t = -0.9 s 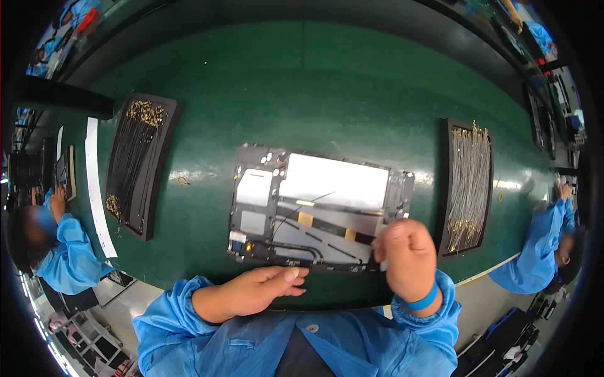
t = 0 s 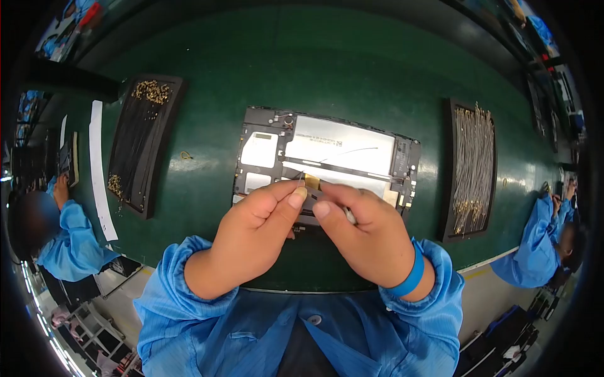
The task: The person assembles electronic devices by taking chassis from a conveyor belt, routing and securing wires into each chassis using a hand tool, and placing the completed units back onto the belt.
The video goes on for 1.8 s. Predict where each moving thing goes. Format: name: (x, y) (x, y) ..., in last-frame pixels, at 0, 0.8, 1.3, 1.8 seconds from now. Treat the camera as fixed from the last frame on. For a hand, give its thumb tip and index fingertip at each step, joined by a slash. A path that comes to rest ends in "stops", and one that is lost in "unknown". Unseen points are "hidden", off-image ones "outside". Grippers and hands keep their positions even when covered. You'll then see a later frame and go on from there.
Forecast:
white pen-like hand tool: (350, 217) (376, 287) (396, 246) (391, 246)
thin gray antenna wire: (304, 186) (350, 254) (349, 237) (349, 237)
left hand: (298, 200)/(307, 187) (331, 258)/(344, 248) (334, 242)/(344, 234) (335, 242)/(344, 235)
right hand: (322, 212)/(321, 191) (369, 251)/(362, 250) (420, 248)/(420, 223) (406, 254)/(411, 228)

